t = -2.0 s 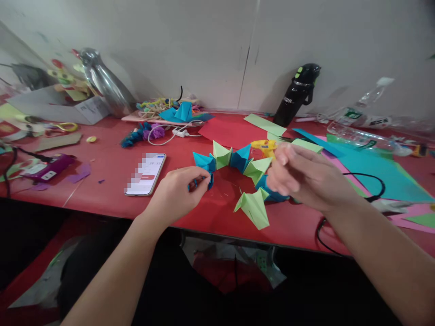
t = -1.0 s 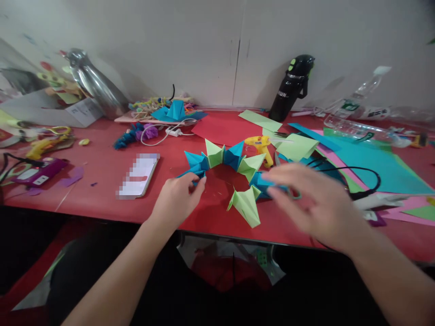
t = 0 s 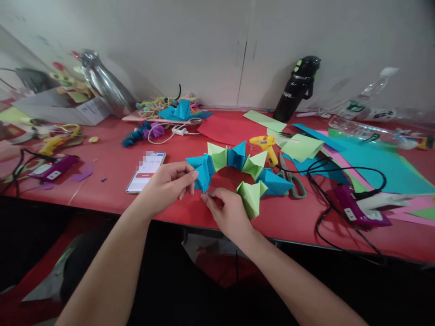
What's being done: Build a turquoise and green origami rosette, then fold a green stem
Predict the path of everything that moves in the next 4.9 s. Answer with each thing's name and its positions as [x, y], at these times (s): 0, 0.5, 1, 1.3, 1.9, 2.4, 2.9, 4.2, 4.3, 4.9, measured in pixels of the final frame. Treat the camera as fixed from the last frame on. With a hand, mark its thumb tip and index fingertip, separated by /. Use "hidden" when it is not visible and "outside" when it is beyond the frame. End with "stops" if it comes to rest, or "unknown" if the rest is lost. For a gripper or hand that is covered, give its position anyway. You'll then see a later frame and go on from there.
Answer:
left hand: [199, 174]/[193, 187] [195, 173]/[190, 184] [192, 174]/[188, 184] [194, 174]/[191, 184] [202, 184]/[189, 187] [205, 185]/[195, 188] [208, 189]/[190, 200] [244, 207]/[252, 195] [243, 204]/[250, 190] [248, 201]/[251, 186]
right hand: [204, 196]/[206, 203] [219, 192]/[214, 199] [212, 200]/[211, 212] [210, 235]/[208, 249] [240, 221]/[258, 220] [291, 189]/[287, 180] unknown

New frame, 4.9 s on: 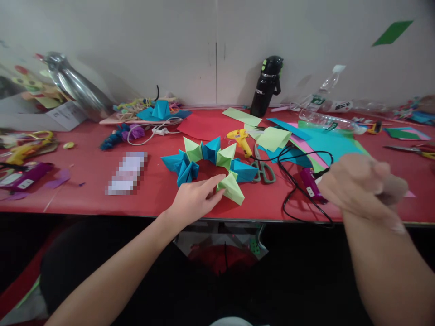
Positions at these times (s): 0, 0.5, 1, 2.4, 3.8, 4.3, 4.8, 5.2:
turquoise and green origami rosette: [211, 165] [209, 166] [209, 165] [216, 176] [214, 185] [213, 190] stops
left hand: [221, 189]/[223, 176] [222, 182]/[223, 177] [222, 172]/[219, 181] [148, 176]/[155, 172] [211, 165]/[210, 158] [205, 170]/[221, 159] [203, 168]/[219, 153] [194, 155]/[196, 154]
right hand: [364, 165]/[354, 185] [287, 196]/[281, 189] [227, 204]/[239, 198] [274, 186]/[266, 191] [223, 172]/[222, 171] [220, 165]/[219, 169] [213, 179]/[210, 176] [213, 179]/[210, 180]

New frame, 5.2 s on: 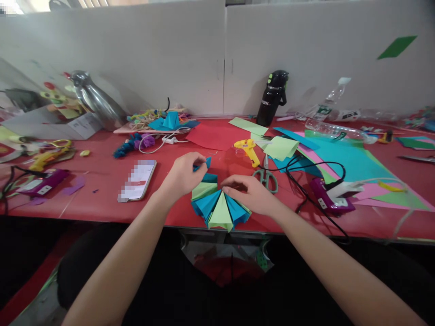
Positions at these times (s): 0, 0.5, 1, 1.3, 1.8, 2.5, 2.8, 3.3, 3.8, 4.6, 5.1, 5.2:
turquoise and green origami rosette: [220, 199] [220, 199] [219, 200] [221, 204] [224, 204] [224, 203] [225, 202] [223, 203] [221, 203] [202, 190] [208, 187] [207, 187]
left hand: [204, 164]/[206, 163] [201, 167]/[202, 160] [204, 173]/[211, 179] [216, 180]/[220, 186] [220, 190]/[230, 189] [236, 211]/[230, 190] [235, 211]/[227, 191] [232, 214]/[229, 193] [229, 212]/[233, 191] [167, 250]/[172, 227] [189, 240]/[191, 218] [193, 234]/[193, 224]
right hand: [224, 189]/[220, 190] [224, 189]/[223, 188] [227, 186]/[227, 181] [227, 181]/[231, 193] [230, 176]/[231, 195] [237, 171]/[233, 177] [247, 166]/[241, 169] [237, 182]/[232, 176] [237, 185]/[235, 184] [236, 186]/[237, 184] [234, 194]/[236, 192] [234, 195]/[235, 192]

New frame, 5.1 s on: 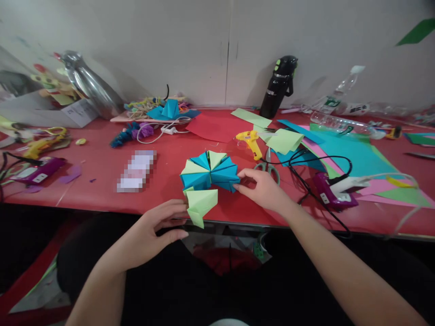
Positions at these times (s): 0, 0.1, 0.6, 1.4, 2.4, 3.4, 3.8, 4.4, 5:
turquoise and green origami rosette: [208, 178] [208, 178] [209, 174] [209, 170] [212, 167] [220, 161] [220, 161] [219, 177] [222, 179]
left hand: [188, 231]/[191, 209] [192, 226]/[193, 215] [204, 201]/[199, 208] [197, 196]/[198, 195] [212, 204]/[221, 188] [202, 184]/[204, 183] [197, 185]/[194, 198] [183, 189]/[183, 207] [218, 182]/[224, 163]
right hand: [235, 186]/[237, 184] [235, 187]/[236, 185] [229, 194]/[233, 197] [224, 193]/[231, 204] [220, 196]/[218, 197] [246, 178]/[245, 180] [246, 179]/[245, 181] [247, 179]/[243, 178] [243, 184]/[239, 171]

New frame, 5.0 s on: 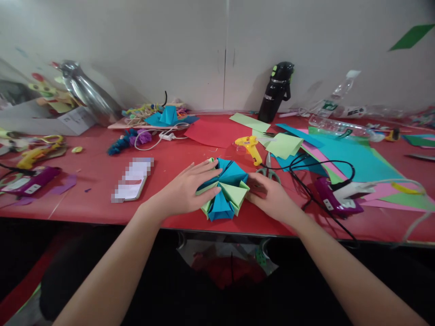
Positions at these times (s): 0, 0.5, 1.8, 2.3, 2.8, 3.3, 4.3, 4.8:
turquoise and green origami rosette: [222, 187] [223, 190] [221, 189] [217, 178] [216, 178] stops
left hand: [219, 191]/[224, 171] [218, 194]/[223, 181] [207, 181]/[213, 179] [223, 192]/[232, 191] [225, 191]/[228, 194] [230, 194]/[233, 194] [230, 190]/[232, 187] [225, 185]/[228, 186]
right hand: [245, 193]/[239, 179] [245, 196]/[244, 190] [243, 195]/[242, 188] [239, 198]/[237, 194] [240, 198]/[234, 193] [241, 194]/[236, 191] [240, 197]/[235, 193] [239, 195]/[234, 190]

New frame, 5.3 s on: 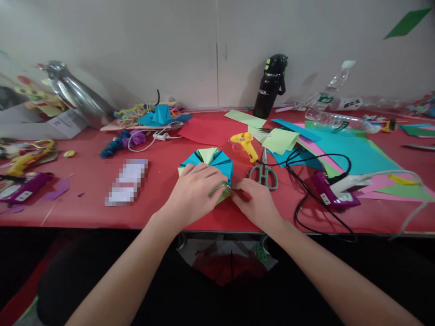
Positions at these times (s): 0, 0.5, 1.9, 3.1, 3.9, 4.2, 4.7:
turquoise and green origami rosette: [207, 173] [207, 166] [204, 161] [203, 161] [204, 161] [200, 161] [202, 166]
yellow hot glue gun: [244, 141] [243, 140] [244, 185] [269, 126] [246, 135] stops
left hand: [224, 186]/[225, 185] [223, 190]/[223, 188] [201, 185]/[209, 182] stops
right hand: [233, 192]/[231, 195] [250, 151]/[257, 144] [239, 197]/[244, 200] [260, 139]/[263, 139] [239, 148]/[241, 140] [230, 155]/[232, 158] [227, 173]/[231, 174]

